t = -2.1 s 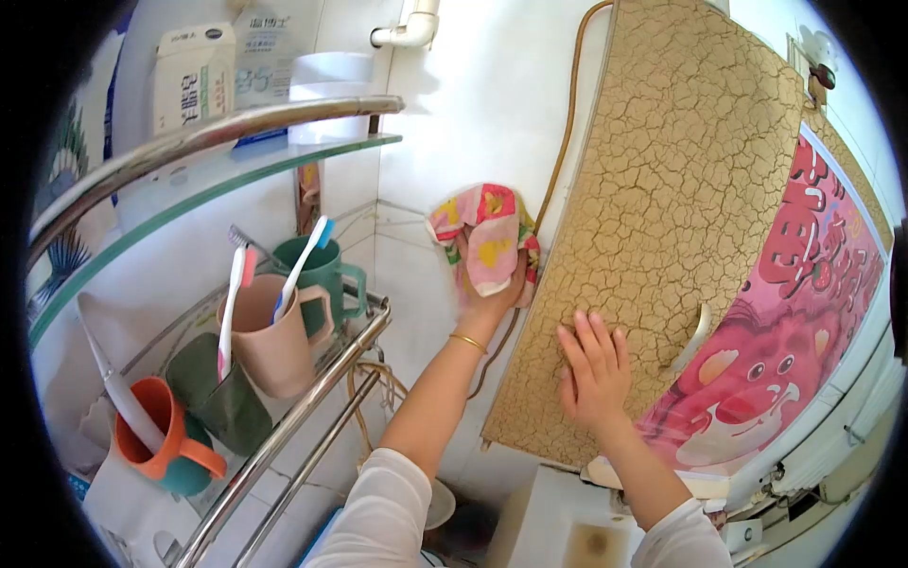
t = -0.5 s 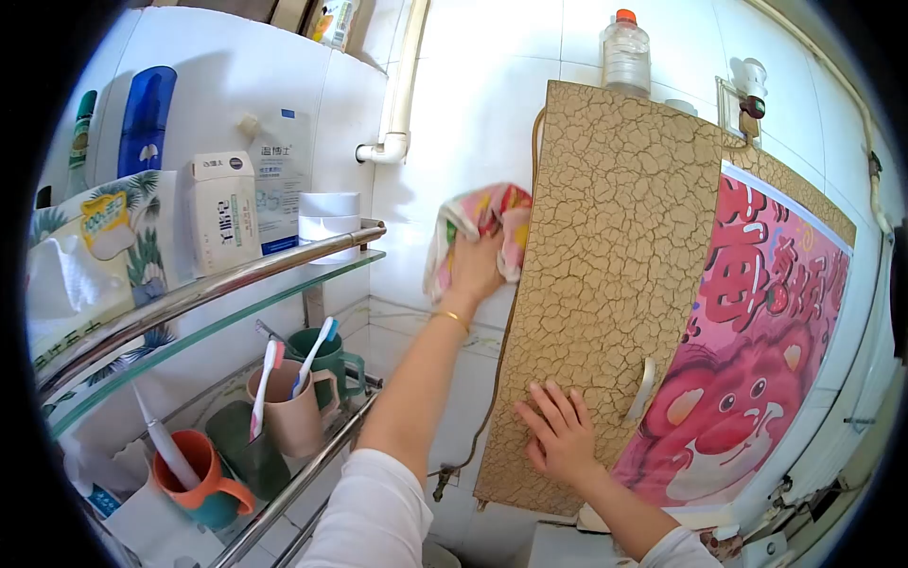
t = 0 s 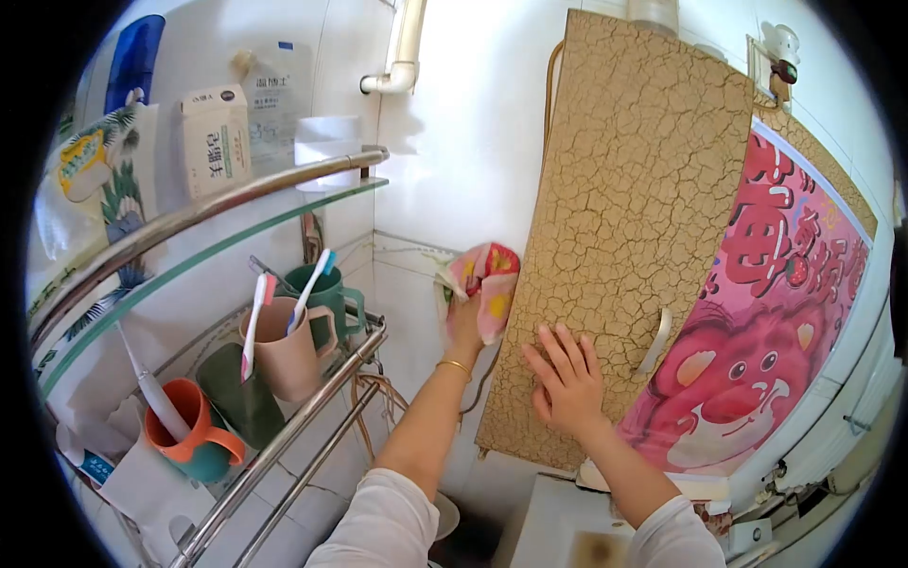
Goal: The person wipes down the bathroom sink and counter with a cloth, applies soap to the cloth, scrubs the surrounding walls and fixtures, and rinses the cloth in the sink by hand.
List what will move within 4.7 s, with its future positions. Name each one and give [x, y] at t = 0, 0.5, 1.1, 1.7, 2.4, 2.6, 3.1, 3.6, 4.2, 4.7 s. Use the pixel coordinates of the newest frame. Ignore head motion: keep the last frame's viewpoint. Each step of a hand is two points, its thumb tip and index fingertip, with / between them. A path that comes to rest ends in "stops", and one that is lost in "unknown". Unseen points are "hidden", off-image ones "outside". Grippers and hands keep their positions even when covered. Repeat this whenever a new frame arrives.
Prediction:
pink floral cloth: [482, 284] [466, 130] [412, 352] [455, 276] [434, 378] [424, 365] [404, 381] [413, 411] [472, 448] [473, 413]
left hand: [500, 311]/[486, 283] [510, 146]/[477, 120] [438, 347]/[416, 336] [504, 286]/[501, 283] [469, 410]/[463, 396] [450, 409]/[443, 396] [431, 413]/[425, 401] [436, 447]/[432, 436] [487, 476]/[487, 465] [486, 438]/[487, 431]
right hand: [546, 384]/[530, 347] [549, 382]/[532, 347] [549, 374]/[528, 343] [547, 374]/[525, 346] [441, 442]/[431, 413] [429, 398]/[430, 371] [404, 397]/[409, 373] [406, 435]/[401, 415] [465, 513]/[463, 500] [471, 512]/[465, 497]

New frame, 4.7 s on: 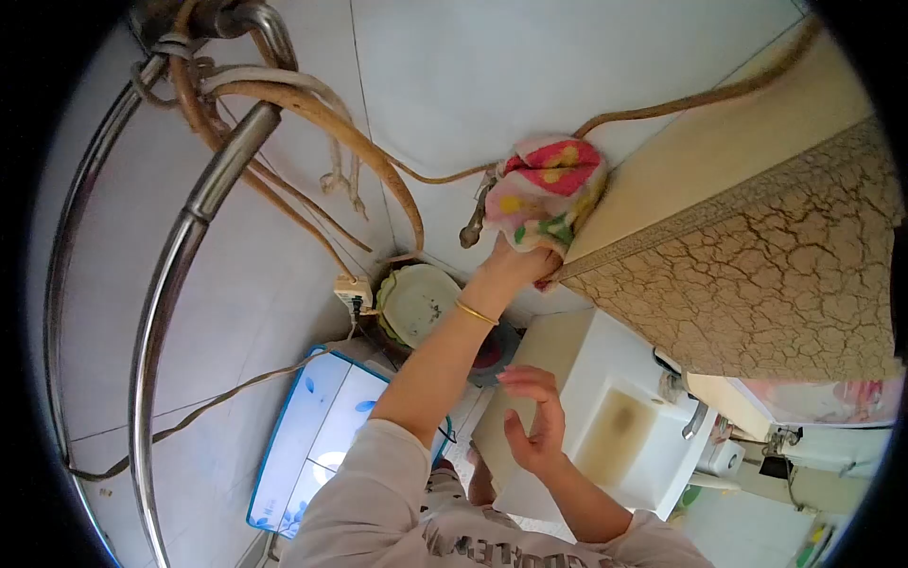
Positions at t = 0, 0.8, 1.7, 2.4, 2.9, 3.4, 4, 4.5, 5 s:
pink floral cloth: [543, 192] [515, 207] [423, 174] [425, 181] [411, 166] [532, 245] [563, 322] [597, 324] [598, 269]
left hand: [559, 247]/[564, 234] [547, 245]/[548, 228] [463, 206]/[460, 197] [462, 219]/[461, 202] [460, 184]/[457, 179] [570, 284]/[570, 280] [580, 358]/[583, 340] [581, 318]/[588, 316] [633, 298]/[628, 287]
right hand: [512, 412]/[510, 391] [509, 406]/[504, 384] [470, 249]/[464, 242] [481, 290]/[477, 280] [473, 273]/[466, 266] [552, 308]/[550, 295] [592, 336]/[585, 321] [657, 343]/[651, 335] [618, 296]/[631, 278]

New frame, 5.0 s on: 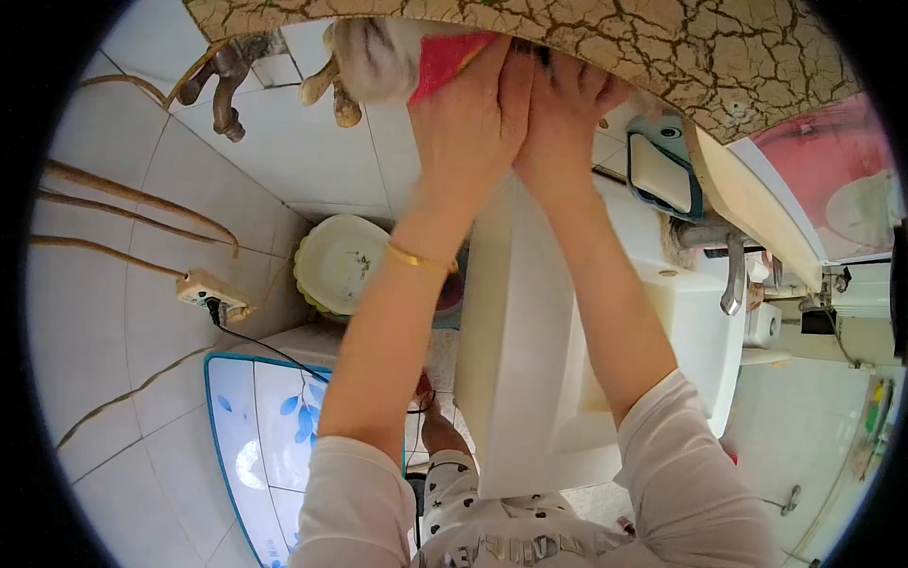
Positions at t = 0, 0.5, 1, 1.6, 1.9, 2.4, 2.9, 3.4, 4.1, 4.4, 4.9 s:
pink floral cloth: [433, 60] [480, 115] [481, 14] [403, 48] [507, 51] [606, 92] [463, 116] [568, 143] [670, 205] [642, 197] [526, 146]
left hand: [516, 67]/[501, 62] [491, 140]/[485, 129] [544, 45]/[525, 19] [483, 48]/[450, 8] [552, 69]/[545, 32] [631, 121]/[642, 88] [457, 130]/[467, 102] [617, 177]/[601, 141] [664, 226]/[671, 198] [651, 226]/[661, 200] [531, 190]/[543, 157]
right hand: [508, 100]/[512, 58] [530, 161]/[528, 117] [542, 55]/[568, 17] [477, 63]/[437, 17] [552, 106]/[548, 57] [687, 169]/[695, 139] [532, 154]/[515, 126] [635, 198]/[635, 174] [692, 209]/[713, 192] [661, 208]/[679, 196] [546, 163]/[562, 146]

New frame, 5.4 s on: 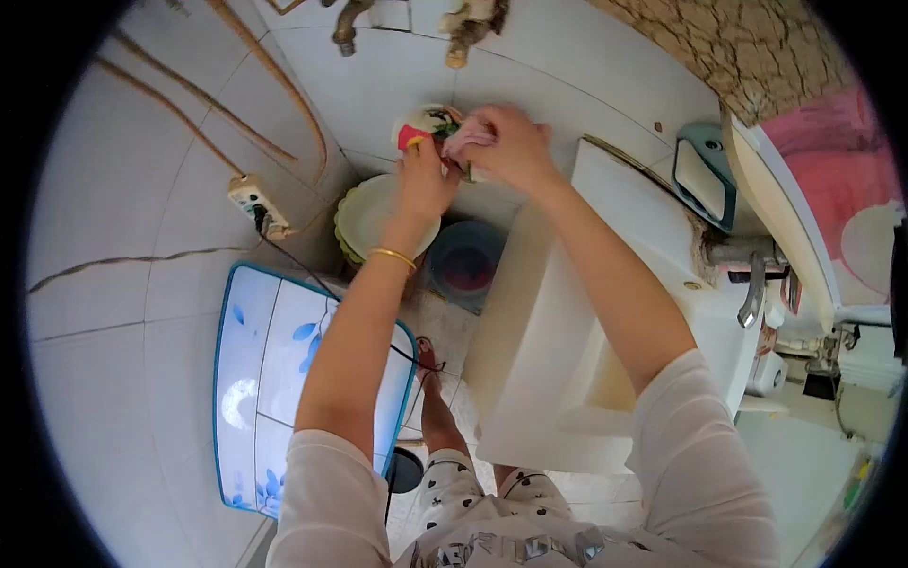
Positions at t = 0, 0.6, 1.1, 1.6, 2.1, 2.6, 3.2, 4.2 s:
pink floral cloth: [443, 135] [399, 222] [417, 202] [481, 113] [388, 91] [531, 151] [527, 165] [448, 145]
left hand: [449, 170]/[430, 138] [385, 198]/[404, 177] [475, 246]/[440, 196] [461, 281]/[451, 242] [471, 315]/[470, 291] [474, 284]/[473, 257] [465, 301]/[469, 281] [437, 307]/[438, 287]
right hand: [470, 156]/[477, 133] [454, 316]/[448, 284] [463, 208]/[435, 217] [493, 133]/[465, 107] [405, 103]/[385, 99] [550, 164]/[533, 163] [534, 190]/[519, 181] [442, 170]/[433, 158]

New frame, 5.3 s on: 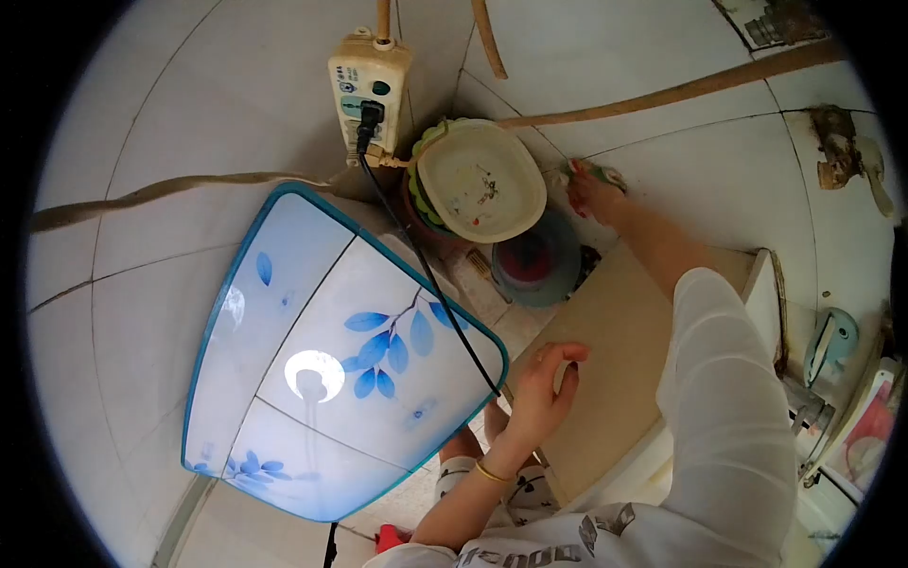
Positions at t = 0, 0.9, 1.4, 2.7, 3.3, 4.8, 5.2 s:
pink floral cloth: [593, 182] [754, 235] outside [764, 517] [743, 507] [703, 445] [710, 455]
left hand: [571, 371]/[583, 353] [624, 502]/[646, 495] outside [760, 480]/[751, 452] [728, 479]/[736, 459] [678, 423]/[685, 390] [681, 434]/[699, 405]
right hand: [599, 214]/[577, 202] [730, 251]/[730, 244] unknown

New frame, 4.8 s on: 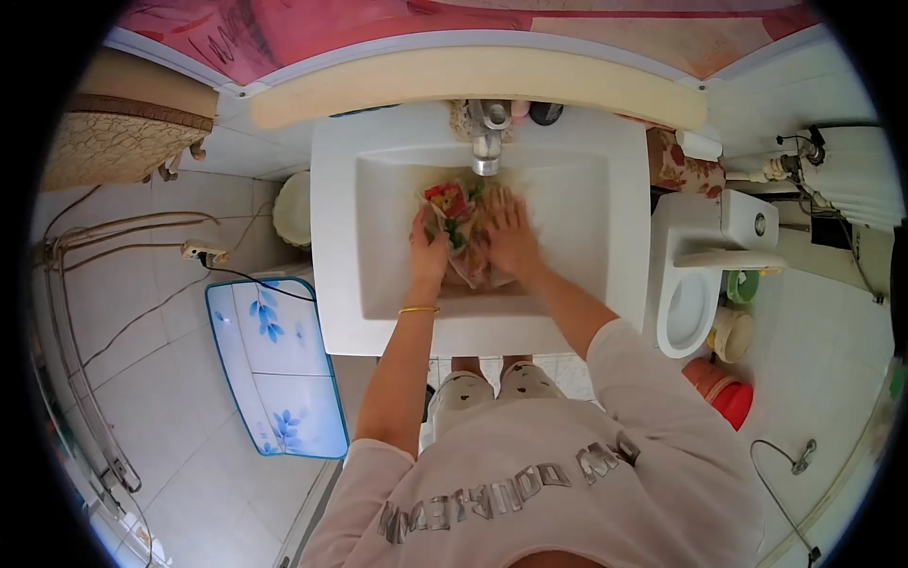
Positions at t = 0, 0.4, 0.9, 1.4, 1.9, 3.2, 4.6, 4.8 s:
pink floral cloth: [471, 230] [481, 232] [473, 232] [466, 233] [485, 241] [473, 241] [463, 287] [453, 310]
left hand: [443, 232]/[422, 206] [450, 237]/[431, 206] [437, 225]/[424, 205] [446, 213]/[468, 209] [448, 205]/[484, 200] [430, 250]/[409, 230] [449, 235]/[475, 227] [431, 249]/[462, 232]
right hand: [480, 241]/[477, 206] [512, 237]/[506, 204] [493, 233]/[484, 204] [463, 244]/[465, 224] [457, 260]/[490, 207] [520, 215]/[518, 203] [474, 301]/[461, 251] [481, 286]/[483, 234]

